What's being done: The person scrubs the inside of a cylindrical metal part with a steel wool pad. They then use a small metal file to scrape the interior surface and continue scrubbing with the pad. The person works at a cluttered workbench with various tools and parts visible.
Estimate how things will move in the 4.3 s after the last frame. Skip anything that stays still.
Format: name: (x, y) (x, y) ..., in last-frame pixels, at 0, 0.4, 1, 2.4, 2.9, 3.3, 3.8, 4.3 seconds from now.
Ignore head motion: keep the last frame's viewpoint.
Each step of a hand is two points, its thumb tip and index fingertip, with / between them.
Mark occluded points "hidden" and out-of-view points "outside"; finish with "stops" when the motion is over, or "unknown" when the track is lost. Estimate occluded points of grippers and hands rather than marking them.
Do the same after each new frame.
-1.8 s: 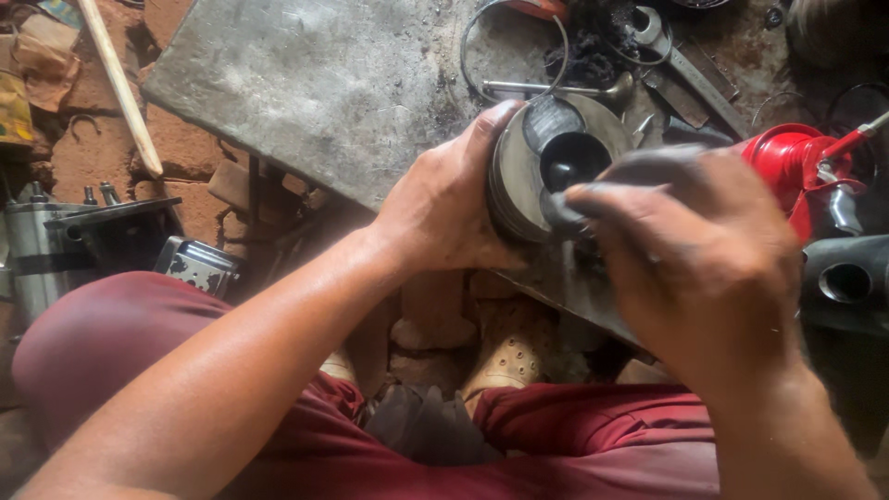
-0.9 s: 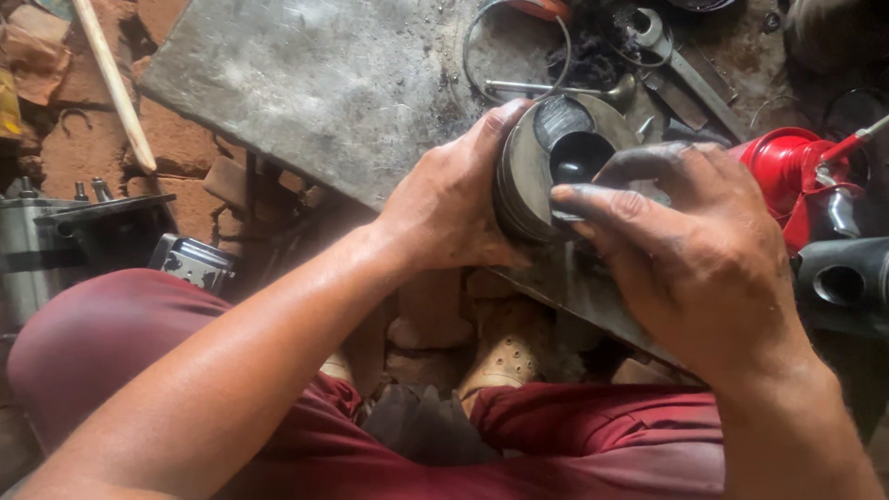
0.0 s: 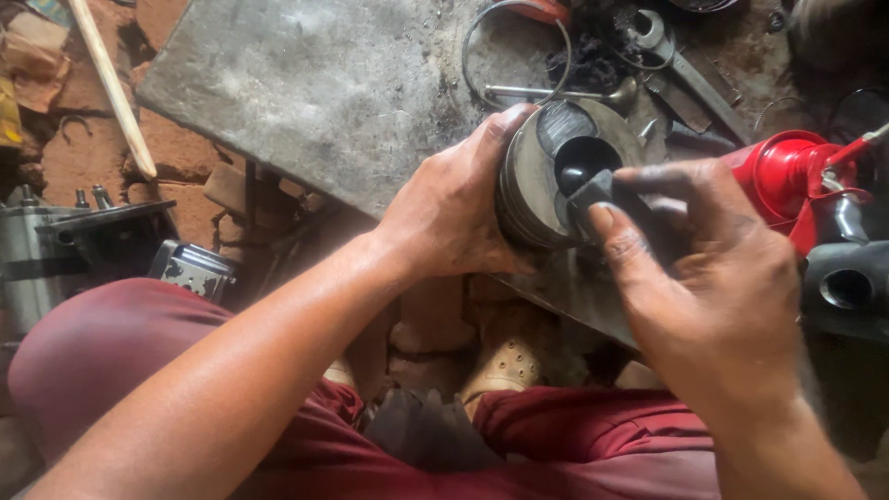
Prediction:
gray abrasive stone block: (618, 215) (610, 223) (599, 222) (596, 196) (593, 210) (588, 198) (594, 218) (597, 204)
right hand: (603, 218)/(627, 183) (590, 216)/(607, 190) (571, 237)/(587, 192) (618, 270)/(571, 198) (620, 283)/(573, 207) (622, 281)/(573, 205) (624, 279)/(575, 211) (635, 278)/(586, 209)

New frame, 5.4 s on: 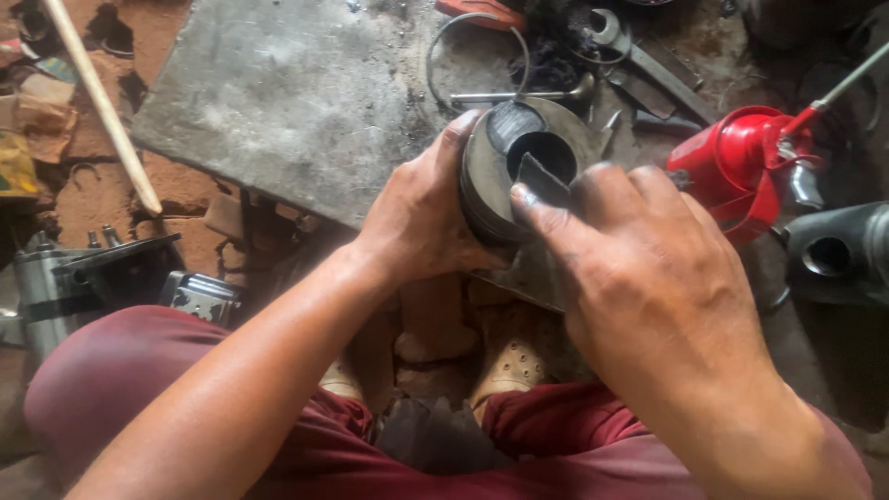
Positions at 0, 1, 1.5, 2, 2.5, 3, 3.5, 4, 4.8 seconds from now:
cylindrical metal piston: (528, 171) (525, 168) (526, 165) (525, 166) (522, 161) (515, 154) (516, 168) (509, 168) (506, 151)
gray abrasive stone block: (546, 186) (582, 208) (594, 185) (572, 211) (572, 208) (648, 132) (563, 231) hidden hidden
dark green scrubbing pad: (678, 181) (678, 181) (678, 181) (678, 181) (678, 181) (678, 181) (678, 181) (525, 197) (494, 203)
left hand: (509, 259)/(477, 110) (510, 257)/(472, 111) (519, 252)/(462, 111) (514, 257)/(458, 109) (516, 251)/(459, 106) (515, 244)/(454, 104) (512, 241)/(459, 107) (508, 245)/(457, 111) (511, 240)/(450, 104)
right hand: (593, 264)/(538, 197) (611, 265)/(576, 206) (598, 258)/(572, 199) (600, 281)/(565, 206) (586, 269)/(558, 208) (625, 183)/(631, 124) (575, 246)/(588, 212) (536, 247)/(520, 206) (503, 217)/(489, 177)

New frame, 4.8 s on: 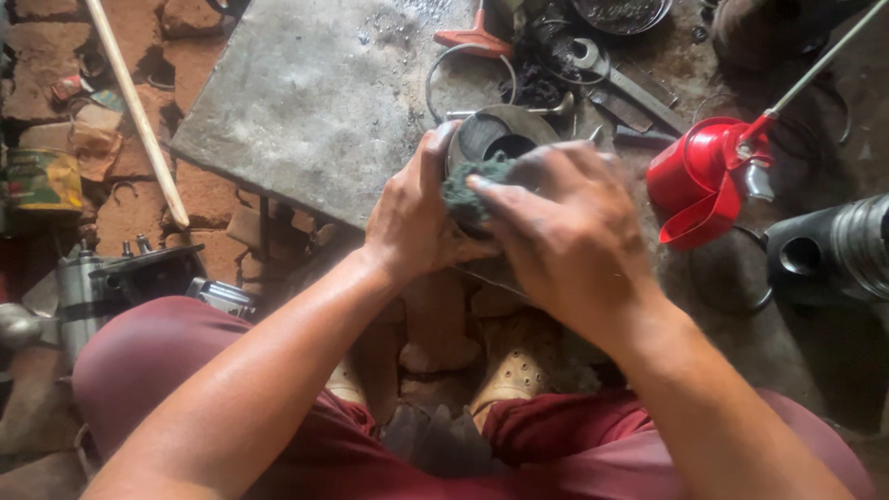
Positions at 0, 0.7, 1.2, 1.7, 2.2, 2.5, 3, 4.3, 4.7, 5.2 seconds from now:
cylindrical metal piston: (500, 160) (486, 186) (493, 179) (484, 185) (487, 181) (500, 173) (503, 162) (503, 161) (505, 148) (495, 162)
gray abrasive stone block: hidden hidden hidden hidden hidden hidden (562, 190) (583, 156) (656, 72) (557, 107)
dark green scrubbing pad: (476, 192) (482, 132) (494, 153) (499, 138) (485, 148) (492, 170) (628, 240) (608, 268) stops
left hand: (506, 242)/(449, 119) (507, 242)/(454, 125) (509, 240)/(457, 124) (509, 238)/(456, 123) (509, 238)/(456, 125) (508, 240)/(457, 124) (496, 242)/(448, 119) (500, 236)/(445, 114) (492, 230)/(451, 116) (467, 235)/(469, 106)
right hand: (493, 214)/(478, 177) (488, 169)/(491, 131) (499, 190)/(498, 151) (506, 171)/(508, 139) (492, 184)/(490, 142) (504, 210)/(501, 178) (678, 207)/(684, 186) (576, 164)/(592, 143) (623, 94)/(640, 19) (551, 124)/(553, 97)

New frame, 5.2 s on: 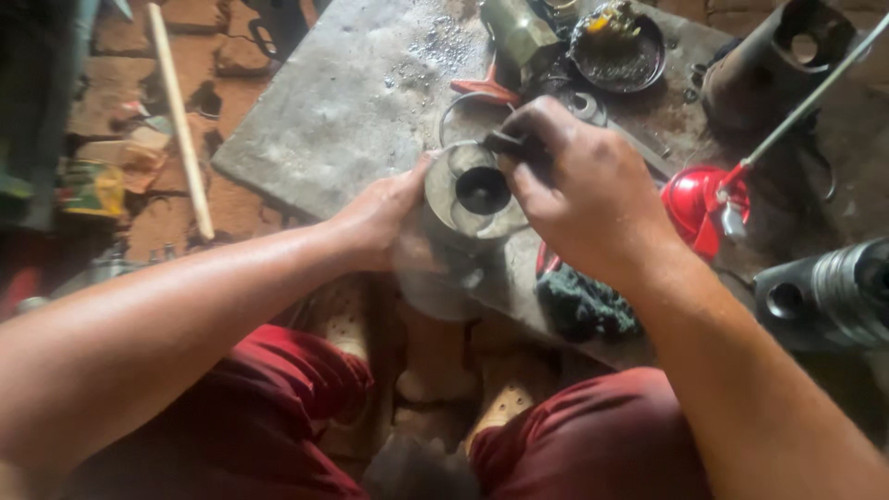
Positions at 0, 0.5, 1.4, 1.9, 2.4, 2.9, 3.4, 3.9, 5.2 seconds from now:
cylindrical metal piston: (475, 197) (465, 208) (469, 218) (470, 204) (472, 186) (479, 177) (480, 180) (479, 174) (462, 183)
gray abrasive stone block: (514, 147) (473, 150) (453, 161) (469, 157) (480, 156) (481, 152) (489, 157) (487, 151) (475, 155)
left hand: (447, 263)/(454, 148) (446, 273)/(462, 154) (445, 282)/(464, 157) (453, 267)/(466, 145) (464, 259)/(447, 127) (491, 239)/(466, 137) (489, 241)/(473, 129) (492, 236)/(466, 134) (492, 247)/(430, 162)
right hand: (512, 162)/(516, 140) (482, 166)/(479, 146) (480, 190)/(457, 154) (485, 176)/(475, 151) (495, 175)/(474, 141) (491, 172)/(478, 140) (493, 175)/(482, 142) (494, 171)/(483, 142) (483, 170)/(477, 142)

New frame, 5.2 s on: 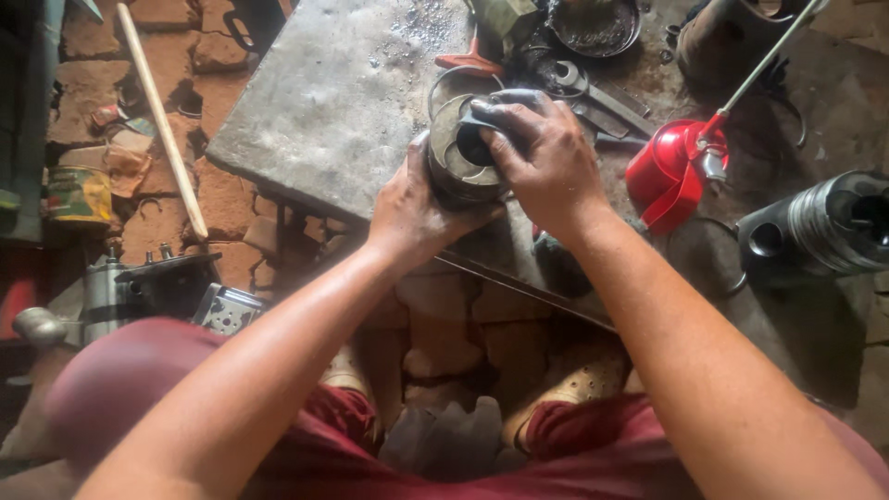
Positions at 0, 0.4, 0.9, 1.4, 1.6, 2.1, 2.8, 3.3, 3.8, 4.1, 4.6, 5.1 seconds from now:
cylindrical metal piston: (465, 150) (466, 158) (465, 167) (464, 173) (466, 167) (461, 168) (461, 170) (464, 159) (465, 157) (463, 155) (461, 160) (464, 153)
gray abrasive stone block: (479, 118) (484, 125) (485, 143) (476, 162) (484, 150) (475, 151) (467, 157) (438, 203) (444, 203) (444, 202) (435, 195) (437, 190)
left hand: (498, 209)/(433, 132) (497, 215)/(438, 137) (499, 214)/(439, 124) (494, 217)/(440, 131) (493, 217)/(437, 129) (493, 219)/(429, 128) (492, 221)/(430, 131) (486, 220)/(426, 126) (489, 223)/(427, 127) (489, 224)/(427, 128) (472, 227)/(432, 126) (480, 220)/(437, 120)
right hand: (487, 133)/(480, 107) (493, 137)/(490, 109) (486, 148)/(489, 121) (489, 156)/(484, 123) (495, 147)/(487, 114) (487, 146)/(479, 111) (482, 146)/(465, 122) (467, 196)/(439, 159) (476, 192)/(447, 153) (476, 193)/(448, 157) (474, 189)/(443, 150) (473, 185)/(446, 143)

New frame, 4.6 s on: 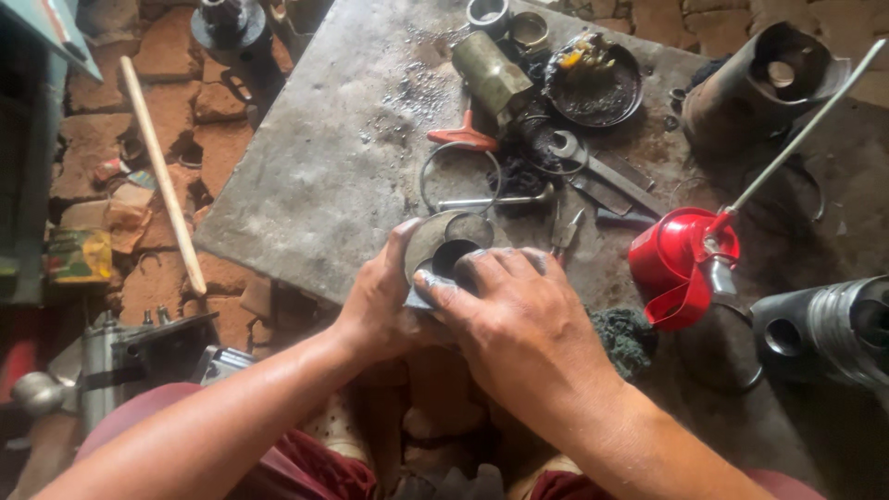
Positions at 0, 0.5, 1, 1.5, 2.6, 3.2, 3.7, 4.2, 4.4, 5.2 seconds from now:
gray abrasive stone block: (421, 296) (423, 289) (428, 296) (433, 306) (447, 276) (476, 287) stops
right hand: (456, 318)/(422, 277) (455, 310)/(425, 269) (451, 315)/(422, 273) (455, 321)/(429, 285) (457, 297)/(444, 262) (442, 307)/(457, 222) (760, 286)/(748, 230) (754, 256)/(753, 211) (729, 233)/(742, 188) (555, 169)/(638, 106)

